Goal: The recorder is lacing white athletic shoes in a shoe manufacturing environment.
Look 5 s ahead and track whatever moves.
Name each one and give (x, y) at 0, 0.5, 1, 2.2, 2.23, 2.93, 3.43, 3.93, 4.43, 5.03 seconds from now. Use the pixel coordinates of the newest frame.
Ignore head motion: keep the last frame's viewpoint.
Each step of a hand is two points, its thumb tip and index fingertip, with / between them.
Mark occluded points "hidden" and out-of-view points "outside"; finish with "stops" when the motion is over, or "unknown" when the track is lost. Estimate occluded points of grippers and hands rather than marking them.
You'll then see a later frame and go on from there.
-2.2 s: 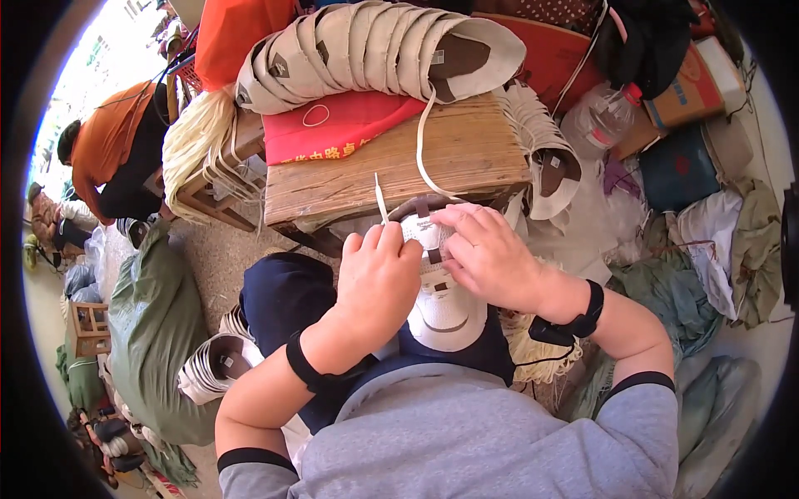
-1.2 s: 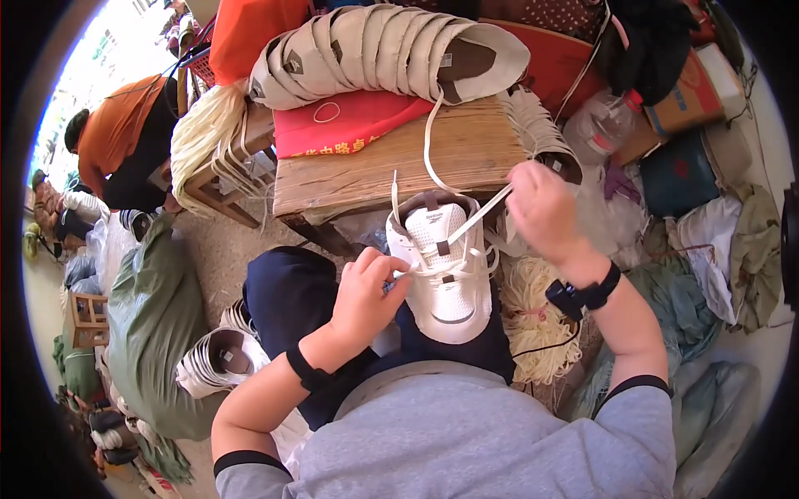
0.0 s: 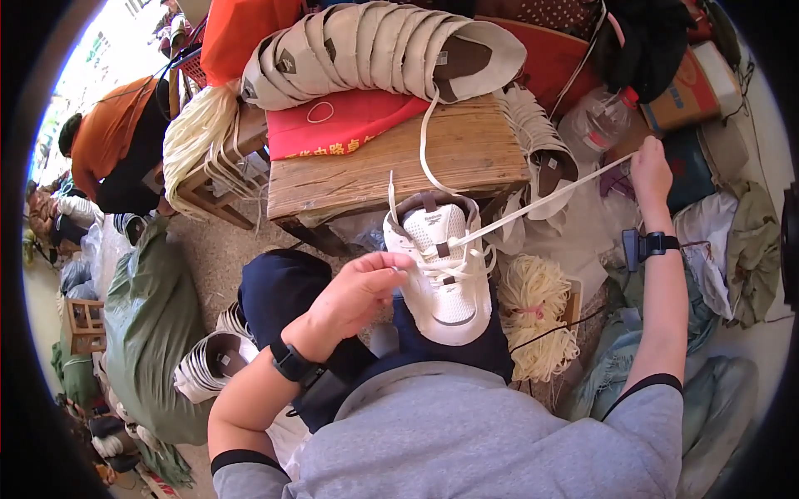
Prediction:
flat cream shoelace: (464, 240) (452, 248) (448, 252) (413, 247) (413, 246) (421, 252) (422, 253) (425, 253) (437, 262) (437, 264)
left hand: (407, 273)/(412, 267) (417, 249)/(414, 242) (410, 236)/(405, 231) (221, 221)/(217, 222) (225, 222)/(222, 224) (222, 256)/(222, 251) (175, 247)/(177, 236) (265, 240)/(258, 217) (399, 259)/(399, 253) (397, 255)/(390, 242)
right hand: (639, 150)/(645, 146) (468, 278)/(477, 266) (469, 257)/(471, 250) (461, 248)/(461, 238) (460, 249)/(461, 238) (489, 236)/(488, 234) (588, 179)/(582, 175) (537, 196)/(532, 186) (474, 238)/(476, 238) (468, 244)/(459, 224)

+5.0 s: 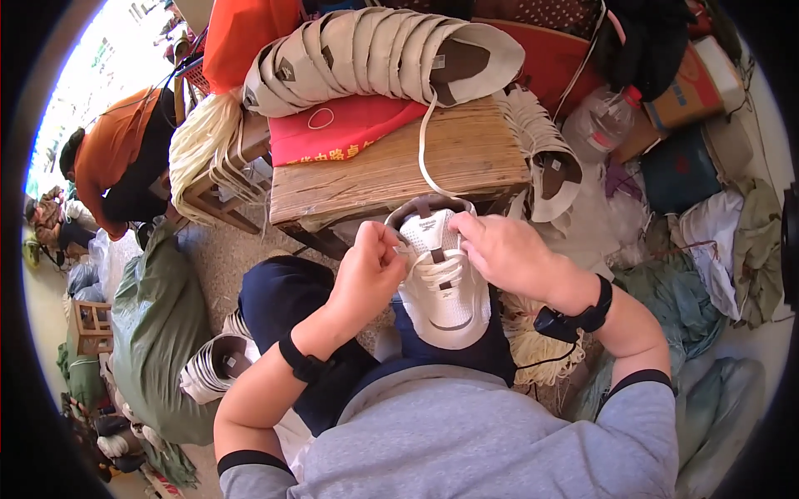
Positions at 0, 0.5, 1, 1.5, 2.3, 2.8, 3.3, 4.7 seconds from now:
flat cream shoelace: (437, 267) (440, 267) (448, 265) (442, 265) (424, 227) (402, 264) (403, 259) (437, 252)
left hand: (397, 259)/(390, 246) (403, 264)/(405, 244) (420, 252)/(413, 249) (418, 241)/(413, 246) (423, 253)/(430, 260) (387, 220)/(394, 222) (373, 209)/(386, 210) (339, 256)/(348, 246)
right hand: (468, 247)/(458, 227) (476, 248)/(473, 232) (478, 251)/(477, 234) (454, 244)/(464, 240) (433, 187)/(416, 195) (401, 214)/(388, 229) (416, 218)/(412, 204) (497, 211)/(492, 218)

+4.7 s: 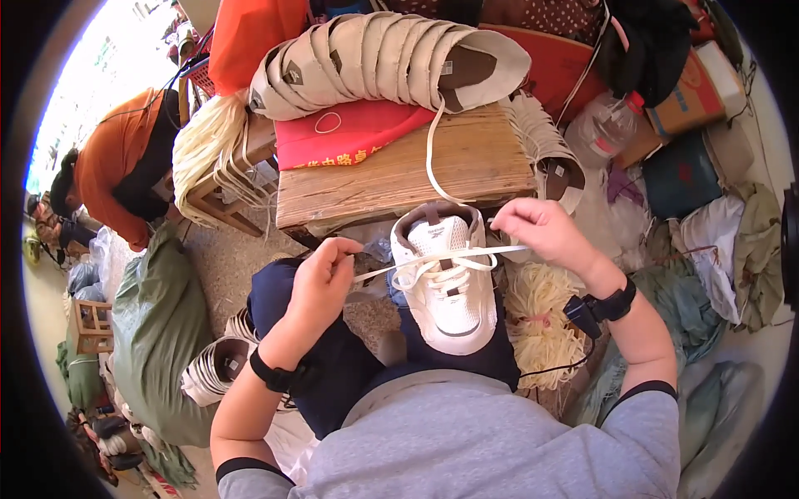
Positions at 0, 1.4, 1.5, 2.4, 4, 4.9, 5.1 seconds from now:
left hand: (345, 261)/(354, 251) (398, 258)/(404, 236) (398, 258)/(404, 235) (401, 260)/(407, 243) (399, 261)/(406, 242) (411, 246)/(401, 241) (418, 246)/(408, 250)
right hand: (503, 217)/(497, 224) (481, 243)/(484, 239) (480, 244)/(484, 240) (482, 239)/(483, 219) (484, 239)/(476, 225) (468, 238)/(475, 233) (463, 232)/(474, 229)

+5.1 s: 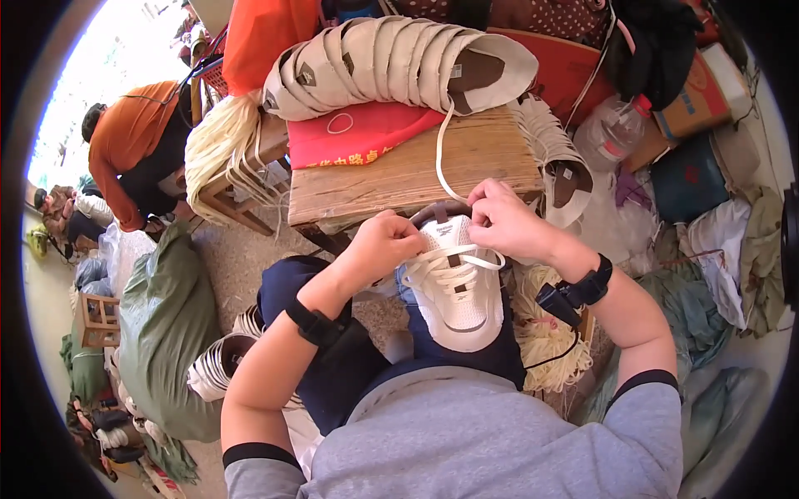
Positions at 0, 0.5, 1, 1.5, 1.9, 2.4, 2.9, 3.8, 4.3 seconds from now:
white shoe upper: (456, 277) (457, 275) (452, 276) (439, 277) (432, 287) (440, 296) (487, 343) (480, 353) (485, 349)
white shoe upper: hidden hidden (390, 282) (392, 284) (364, 318) (289, 256) (448, 263) (456, 273) (454, 273)
left hand: (426, 243)/(417, 247) (394, 210)/(401, 217) (380, 287)/(374, 282) (366, 306)/(365, 297) (356, 298)/(357, 293) (314, 299)/(294, 272) (473, 349)/(494, 322) (439, 227)/(430, 199) (431, 225)/(422, 201)
right hand: (471, 231)/(482, 228) (448, 191)/(447, 195) (462, 221)/(462, 215) (453, 234)/(460, 219) (462, 225)/(467, 213) (465, 218)/(467, 208) (510, 222)/(505, 218) (507, 225)/(492, 213) (532, 329)/(537, 331)

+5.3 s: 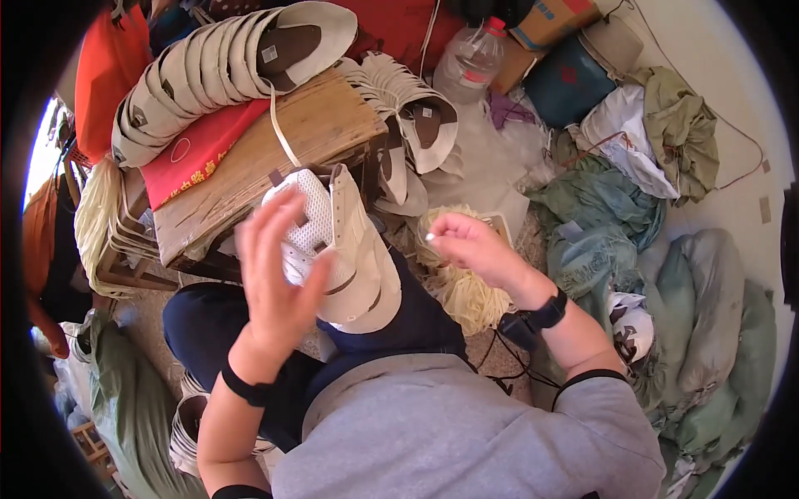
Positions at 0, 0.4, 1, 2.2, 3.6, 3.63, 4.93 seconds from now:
white shoe upper: (331, 247) (305, 236) (305, 236) (315, 245) (306, 241) (304, 242) (311, 255)
flat cream shoelace: (431, 237) (390, 207) (329, 258) (331, 247) (340, 244) (342, 244) (354, 237)
left hand: (322, 250)/(291, 191) (314, 298)/(334, 302) (341, 269)/(351, 278) (328, 277)/(323, 251) unknown
right hand: (433, 245)/(431, 243) (479, 130)/(478, 128) (347, 253)/(319, 242) (349, 247)/(348, 235) (335, 252)/(334, 246) (335, 252)/(335, 247) (348, 242)/(349, 236)

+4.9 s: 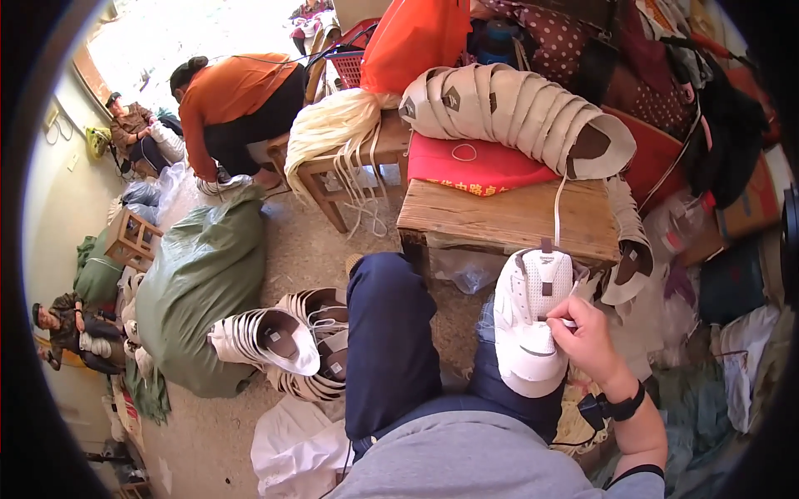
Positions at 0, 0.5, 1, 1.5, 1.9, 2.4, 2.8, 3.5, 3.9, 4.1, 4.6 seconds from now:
flat cream shoelace: (559, 322) (558, 321) (567, 317) (568, 316) (562, 313) (562, 313) (566, 318) (540, 316) (535, 317) (521, 312) (470, 307)
right hand: (553, 322)/(556, 319) (551, 320)/(554, 316) (559, 318)/(562, 315) (559, 315)/(562, 311) (556, 314)/(560, 311) (554, 314)/(558, 311) (557, 317)/(560, 314) (551, 316)/(555, 307) (547, 312)/(548, 309) (549, 315)/(553, 308) (579, 345)/(579, 343)

